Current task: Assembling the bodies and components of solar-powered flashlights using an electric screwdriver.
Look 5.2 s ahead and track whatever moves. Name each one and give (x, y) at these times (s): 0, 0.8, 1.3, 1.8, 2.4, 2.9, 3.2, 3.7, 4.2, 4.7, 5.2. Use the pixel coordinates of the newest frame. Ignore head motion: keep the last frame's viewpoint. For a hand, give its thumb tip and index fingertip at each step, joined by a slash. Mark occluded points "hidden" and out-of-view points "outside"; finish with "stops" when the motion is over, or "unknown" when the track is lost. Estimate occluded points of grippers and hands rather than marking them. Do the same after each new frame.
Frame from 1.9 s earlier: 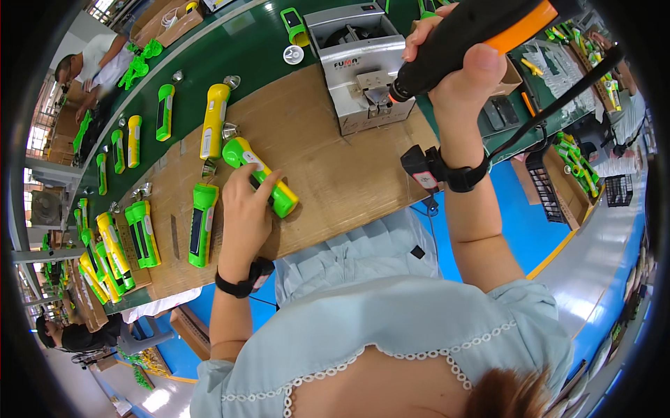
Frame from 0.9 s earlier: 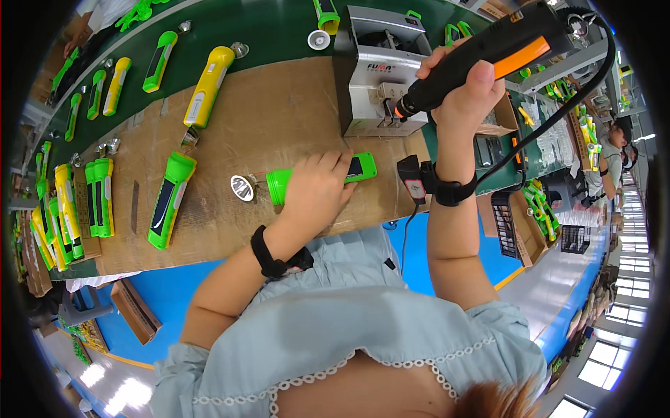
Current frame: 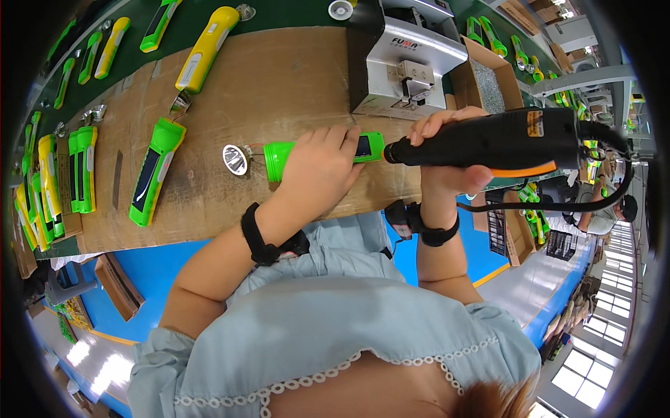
black and orange electric screwdriver: (487, 141) (521, 56) (505, 95) (463, 98) (548, 74) (516, 65) (536, 78) (507, 126) (467, 127) (467, 123) (434, 116)
green and yellow solar flashlight: (322, 155) (328, 153) (329, 154) (314, 157) (338, 159) (343, 164) (347, 159) (334, 160) (318, 161) stops
left hand: (358, 165)/(358, 131) (357, 166)/(356, 133) (357, 165)/(358, 130) (359, 170)/(359, 138) (345, 169)/(345, 131) (311, 170)/(305, 137) (329, 168)/(325, 134) (329, 165)/(325, 133) (331, 165)/(328, 132) (332, 165)/(326, 134) (333, 167)/(323, 135)
right hand: (492, 184)/(450, 107) (536, 75)/(490, 29) (528, 139)/(470, 71) (472, 125)/(438, 80) (564, 101)/(526, 42) (538, 91)/(483, 43) (548, 97)/(507, 46) (540, 182)/(464, 74) (481, 206)/(413, 79) (484, 204)/(420, 80) (391, 192)/(370, 101)

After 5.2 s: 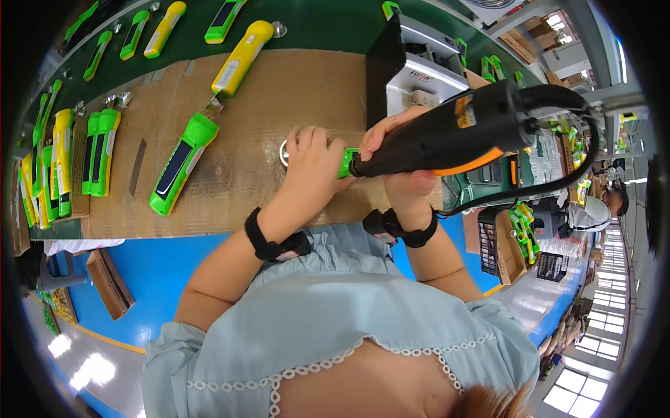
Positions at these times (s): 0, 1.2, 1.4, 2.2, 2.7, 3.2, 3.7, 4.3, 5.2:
black and orange electric screwdriver: (445, 134) (517, 93) (511, 116) (438, 86) (428, 77) (521, 118) (532, 110) (520, 141) (504, 162)
green and yellow solar flashlight: (352, 162) (384, 163) (378, 163) (363, 161) (366, 159) (366, 23) (383, 31) stops
green and yellow solar flashlight: (242, 59) (242, 59) (242, 59) (242, 59) (242, 59) (242, 59) (293, 95) (344, 159) (339, 152)
left hand: (348, 178)/(343, 149) (336, 183)/(338, 150) (335, 181)/(339, 146) (337, 179)/(340, 144) (334, 181)/(332, 148) (349, 56)/(316, 24) (310, 120)/(289, 90) (351, 178)/(352, 148) (348, 142)/(340, 139)
right hand: (415, 186)/(396, 121) (531, 100)/(499, 65) (545, 142)/(491, 77) (425, 112)/(395, 79) (427, 105)/(397, 68) (529, 155)/(490, 86) (541, 125)/(524, 82) (540, 161)/(513, 110) (531, 197)/(484, 124)

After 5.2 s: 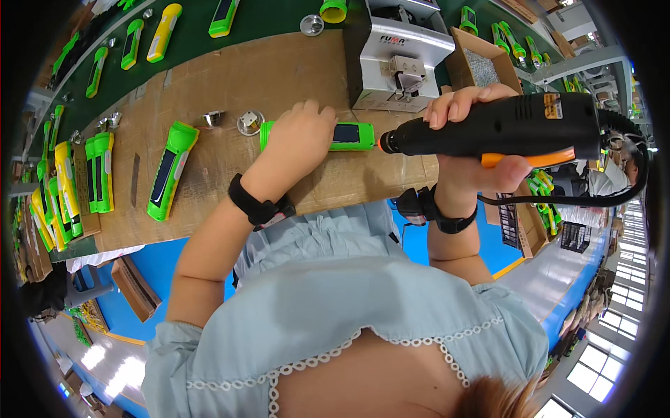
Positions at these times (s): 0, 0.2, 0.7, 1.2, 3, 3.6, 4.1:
black and orange electric screwdriver: (497, 129) (490, 128) (475, 132) (468, 120) (465, 78) (506, 43) (441, 118)
green and yellow solar flashlight: (317, 136) (318, 137) (316, 137) (316, 136) (319, 138) (316, 146) (318, 150)
left hand: (333, 123)/(323, 120) (333, 123)/(323, 122) (333, 125)/(325, 123) (333, 127)/(327, 124) (332, 125)/(327, 121) (293, 164)/(288, 131) (315, 164)/(310, 134)
right hand: (534, 173)/(471, 84) (520, 172)/(465, 87) (483, 169)/(449, 92) (486, 152)/(453, 88) (464, 99)/(445, 54) (509, 39)/(481, 19) (476, 187)/(394, 78)

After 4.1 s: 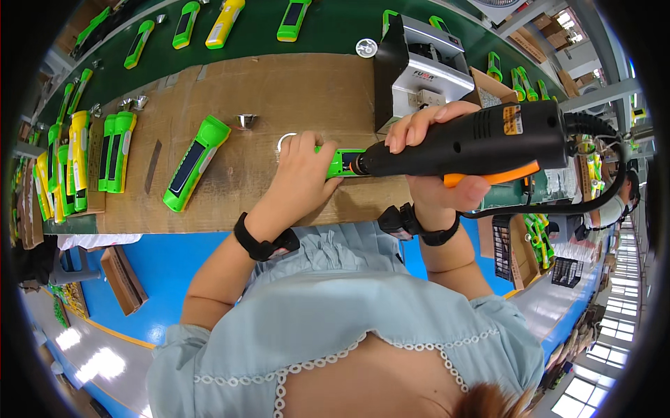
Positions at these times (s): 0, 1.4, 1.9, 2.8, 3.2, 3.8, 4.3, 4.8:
black and orange electric screwdriver: (469, 143) (536, 107) (503, 102) (419, 79) (379, 72) (522, 129) (517, 128) (540, 102)
green and yellow solar flashlight: (351, 163) (369, 159) (366, 159) (350, 157) (351, 162) (328, 69) (373, 24) (373, 24)
green and yellow solar flashlight: (293, 18) (293, 18) (293, 18) (293, 18) (293, 18) (293, 18) (290, 9) (297, 85)
green and yellow solar flashlight: (224, 22) (224, 22) (224, 22) (224, 22) (224, 22) (224, 22) (254, 11) (267, 77)
left hand: (337, 178)/(337, 149) (325, 182)/(329, 150) (320, 181)/(327, 146) (322, 176)/(329, 143) (326, 178)/(327, 148) (317, 116)/(292, 100) (283, 33)/(255, 19) (292, 107)/(261, 94)
right hand: (495, 194)/(431, 109) (544, 122)/(525, 84) (527, 115)/(476, 69) (395, 105)/(377, 75) (352, 110)/(343, 77) (520, 156)/(498, 103) (504, 146)/(494, 105) (548, 116)/(528, 74)

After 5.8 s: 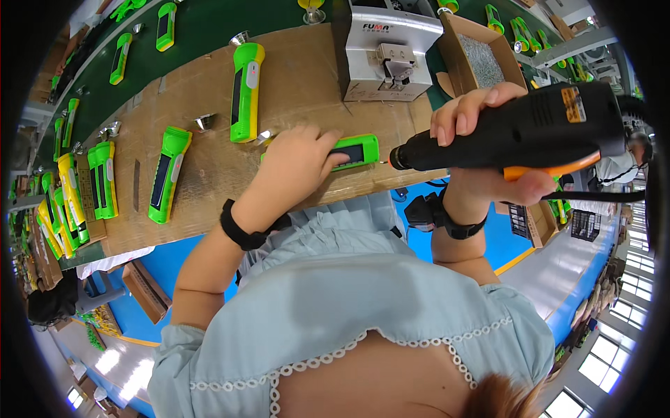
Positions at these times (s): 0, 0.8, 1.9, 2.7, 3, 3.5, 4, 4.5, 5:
black and orange electric screwdriver: (513, 130) (466, 118) (491, 72) (477, 63) (446, 59) (521, 77) (483, 36) (427, 115) (407, 119)
left hand: (338, 159)/(335, 140) (341, 147)/(338, 135) (346, 145)/(336, 137) (338, 144)/(336, 132) (338, 141)/(335, 132) (334, 138)/(328, 126) (304, 175)/(294, 145) (332, 165)/(318, 135) (329, 168)/(320, 134)
right hand: (560, 211)/(481, 89) (471, 157)/(434, 91) (526, 95)/(468, 38) (484, 90)/(431, 42) (436, 79)/(402, 51) (534, 110)/(497, 38) (517, 43)/(455, 13) (478, 178)/(393, 80) (387, 180)/(361, 97)

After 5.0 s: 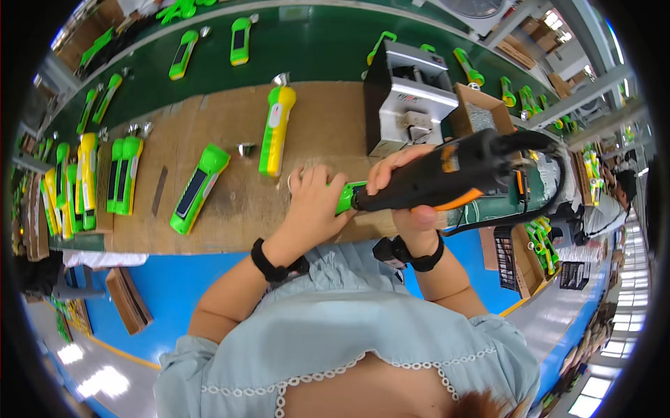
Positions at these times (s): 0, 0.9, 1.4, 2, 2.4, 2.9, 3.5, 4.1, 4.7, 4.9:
black and orange electric screwdriver: (434, 176) (492, 111) (495, 105) (452, 149) (443, 138) (414, 139) (530, 172) (529, 141) (507, 129) (503, 171)
green and yellow solar flashlight: (358, 195) (381, 196) (370, 195) (364, 197) (364, 198) (361, 194) (319, 172) (368, 34) stops
green and yellow solar flashlight: (276, 131) (276, 131) (276, 131) (276, 131) (276, 131) (276, 131) (276, 131) (280, 148) (345, 215) (346, 211)
left hand: (350, 212)/(347, 181) (339, 219)/(341, 187) (341, 220)/(343, 186) (341, 216)/(344, 183) (342, 215)/(345, 184) (342, 216)/(341, 180) (323, 205)/(298, 192) (301, 142)/(292, 124) (326, 197)/(329, 173) (353, 230)/(363, 193)
right hand: (422, 216)/(400, 156) (505, 122)/(467, 95) (506, 109)/(485, 84) (465, 198)/(411, 128) (449, 181)/(410, 120) (397, 188)/(372, 137) (548, 234)/(495, 143) (534, 163)/(512, 116) (527, 151)/(480, 107) (531, 212)/(473, 140)

